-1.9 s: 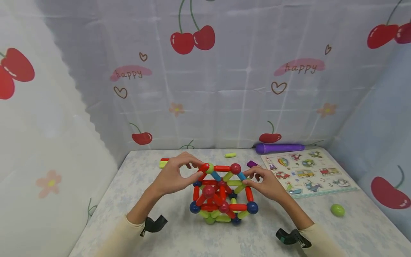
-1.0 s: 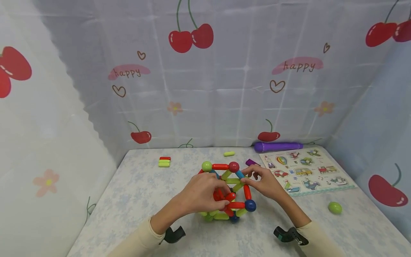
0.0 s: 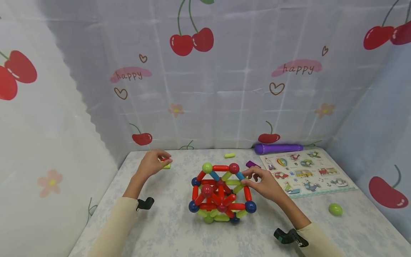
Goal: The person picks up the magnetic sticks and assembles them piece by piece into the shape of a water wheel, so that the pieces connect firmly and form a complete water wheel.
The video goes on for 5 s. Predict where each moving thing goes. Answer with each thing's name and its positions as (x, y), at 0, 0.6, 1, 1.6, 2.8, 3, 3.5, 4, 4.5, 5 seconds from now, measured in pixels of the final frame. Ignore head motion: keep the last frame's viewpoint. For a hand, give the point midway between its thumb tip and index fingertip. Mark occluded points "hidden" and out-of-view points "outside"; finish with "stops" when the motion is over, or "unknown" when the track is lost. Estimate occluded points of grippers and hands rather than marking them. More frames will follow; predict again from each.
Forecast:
lime green magnetic stick: (166, 167) (166, 168) (182, 159) (231, 184) (244, 201) stops
green magnetic ball: (335, 209) (335, 209) (335, 209) (335, 209) (335, 209) (335, 209) (335, 209) (336, 212) (291, 191) (244, 189)
left hand: (173, 159) (169, 169) (186, 159) (236, 184) (241, 199) (231, 196) (211, 192) stops
right hand: (243, 179) (242, 179) (243, 179) (243, 178) (243, 179) (247, 177) (307, 187) (333, 213) (290, 192) (245, 189)

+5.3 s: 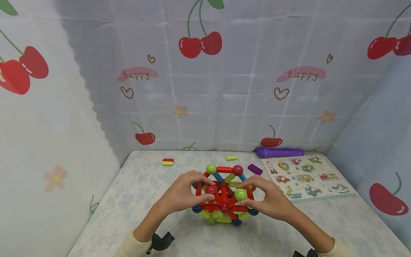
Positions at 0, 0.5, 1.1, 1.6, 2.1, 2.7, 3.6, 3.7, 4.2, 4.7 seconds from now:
lime green magnetic stick: (168, 163) (168, 163) (168, 163) (168, 163) (170, 164) (181, 162) (226, 191) stops
left hand: (215, 192) (215, 192) (212, 189) (179, 157) (171, 165) (185, 164) (230, 194) stops
right hand: (241, 195) (247, 185) (247, 177) (246, 180) stops

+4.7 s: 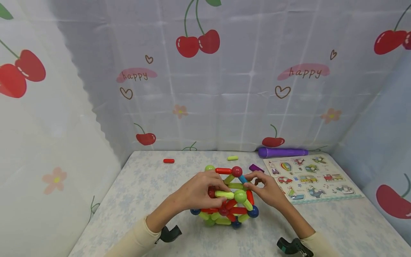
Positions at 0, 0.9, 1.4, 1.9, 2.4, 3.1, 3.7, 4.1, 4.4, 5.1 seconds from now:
red magnetic stick: (169, 161) (170, 161) (170, 161) (182, 155) (205, 168) (209, 180) stops
left hand: (229, 197) (189, 152) (172, 163) (185, 157) (207, 170) (211, 182) (211, 187) (206, 180) (203, 179) (203, 182)
right hand: (246, 182) (246, 182) (245, 182) (246, 182) (246, 182) (246, 182) (246, 182) (246, 182) (246, 181) (236, 157)

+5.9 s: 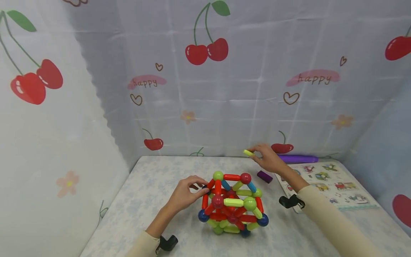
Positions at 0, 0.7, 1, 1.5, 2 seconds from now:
lime green magnetic stick: (249, 153) (251, 186) (248, 191) (248, 192) (248, 195)
right hand: (250, 156) (253, 185) (250, 191) stops

